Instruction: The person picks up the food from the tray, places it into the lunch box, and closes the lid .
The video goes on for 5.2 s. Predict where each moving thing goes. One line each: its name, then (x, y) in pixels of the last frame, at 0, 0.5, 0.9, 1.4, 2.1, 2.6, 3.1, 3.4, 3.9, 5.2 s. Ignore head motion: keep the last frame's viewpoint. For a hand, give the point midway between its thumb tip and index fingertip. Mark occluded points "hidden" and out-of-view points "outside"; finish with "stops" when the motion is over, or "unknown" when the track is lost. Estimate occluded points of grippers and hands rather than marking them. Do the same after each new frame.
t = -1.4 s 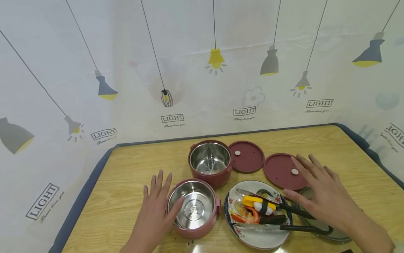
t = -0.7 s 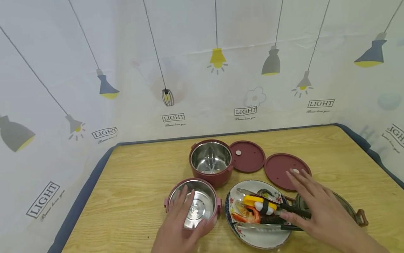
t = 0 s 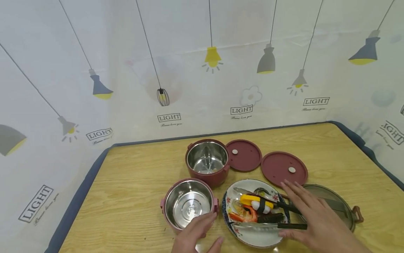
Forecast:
metal tongs with black handle: (281, 226) (281, 226) (281, 226) (281, 226) (281, 226) (279, 225) (280, 225) (281, 223) (286, 221) (294, 220)
left hand: (221, 220) (229, 222) (233, 219) stops
right hand: (276, 202) (272, 206) (268, 206) (267, 209) (266, 211) (267, 210) (268, 210) (269, 209) (273, 207) (283, 208)

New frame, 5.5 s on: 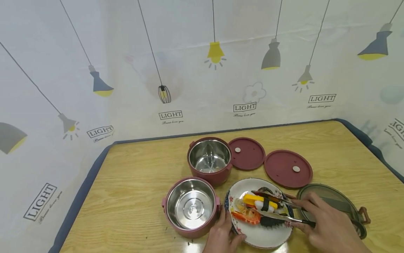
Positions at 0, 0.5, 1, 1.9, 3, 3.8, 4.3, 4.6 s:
metal tongs with black handle: (299, 221) (299, 219) (299, 219) (295, 219) (273, 212) (242, 204) (230, 201) (222, 198)
yellow egg sushi with seaweed band: (263, 203) (262, 203) (261, 202) (258, 202) (235, 199) (208, 197) (199, 196) (195, 194)
left hand: (236, 216) (236, 216) (236, 216) (234, 221) (179, 205) stops
right hand: (290, 211) (291, 213) (290, 213) (282, 213) (264, 206) (236, 199) (226, 195) (222, 189)

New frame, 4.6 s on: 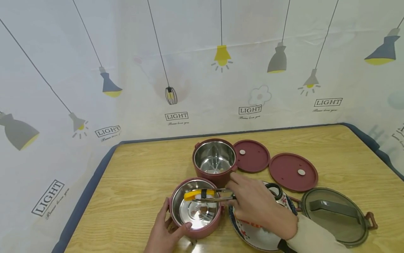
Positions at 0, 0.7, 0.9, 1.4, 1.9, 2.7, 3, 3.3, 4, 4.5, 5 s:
metal tongs with black handle: (227, 199) (218, 198) (217, 198) (212, 200) (210, 203) (229, 199) (239, 199) (248, 201) (274, 215) (282, 224) (282, 231)
yellow egg sushi with seaweed band: (200, 194) (196, 194) (196, 194) (195, 197) stops
left hand: (181, 205) (181, 205) (181, 204) (182, 204) (181, 204) (179, 210) (183, 213) (193, 220) (223, 228) (230, 227) (234, 222)
right hand: (227, 190) (222, 192) (220, 193) (218, 193) (217, 194) (228, 190) (236, 191) (241, 194) (265, 207) (274, 218) (275, 228)

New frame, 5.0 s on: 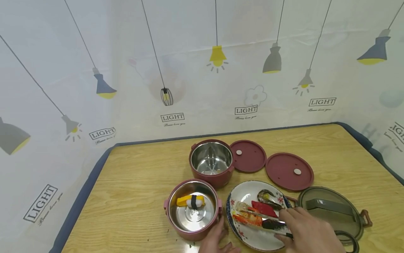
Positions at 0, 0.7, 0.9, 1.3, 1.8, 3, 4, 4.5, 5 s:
metal tongs with black handle: (279, 231) (276, 232) (276, 232) (276, 232) (277, 233) (273, 228) (236, 218) (225, 220) (215, 221)
orange shrimp: (250, 221) (250, 221) (250, 221) (250, 221) (250, 221) (242, 214) (207, 207) (198, 213) (194, 216)
left hand: (232, 223) (236, 217) (236, 218) (235, 217) (235, 218) (223, 228) (178, 215) (177, 210) (178, 212)
right hand: (272, 228) (270, 228) (270, 229) (272, 229) (273, 233) (269, 226) (237, 211) (230, 210) (222, 214)

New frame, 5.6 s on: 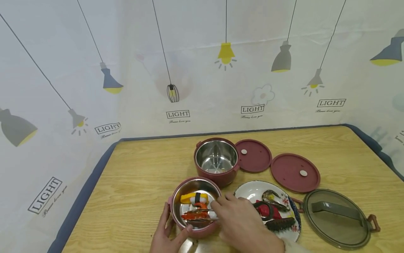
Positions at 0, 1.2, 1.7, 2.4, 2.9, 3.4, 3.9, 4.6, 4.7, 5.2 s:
metal tongs with black handle: (211, 217) (216, 219) (231, 223) (262, 226) (280, 234) (283, 235) (281, 235) (273, 233) (272, 233) (270, 231)
left hand: (181, 207) (182, 210) (177, 209) (202, 228) (226, 231) (236, 227) (241, 219) stops
right hand: (219, 210) (221, 209) (226, 211) (248, 211) (267, 221) (272, 223) (274, 227) (272, 227) (272, 227) (269, 229)

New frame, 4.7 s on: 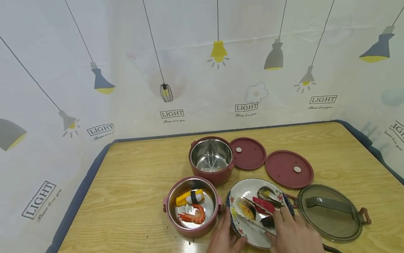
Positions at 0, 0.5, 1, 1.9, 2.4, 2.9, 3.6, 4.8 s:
metal tongs with black handle: (268, 229) (265, 227) (267, 224) (270, 227) (270, 226) (268, 222) (239, 218) (210, 212)
yellowish abalone in shell: (246, 209) (246, 209) (248, 208) (245, 211) (243, 210) (238, 205) (210, 206) (191, 208)
left hand: (236, 215) (236, 215) (236, 215) (235, 214) (234, 219) (227, 227) (187, 209) (181, 204)
right hand: (267, 224) (264, 226) (270, 221) (268, 226) (265, 225) (262, 219) (239, 215) (218, 208)

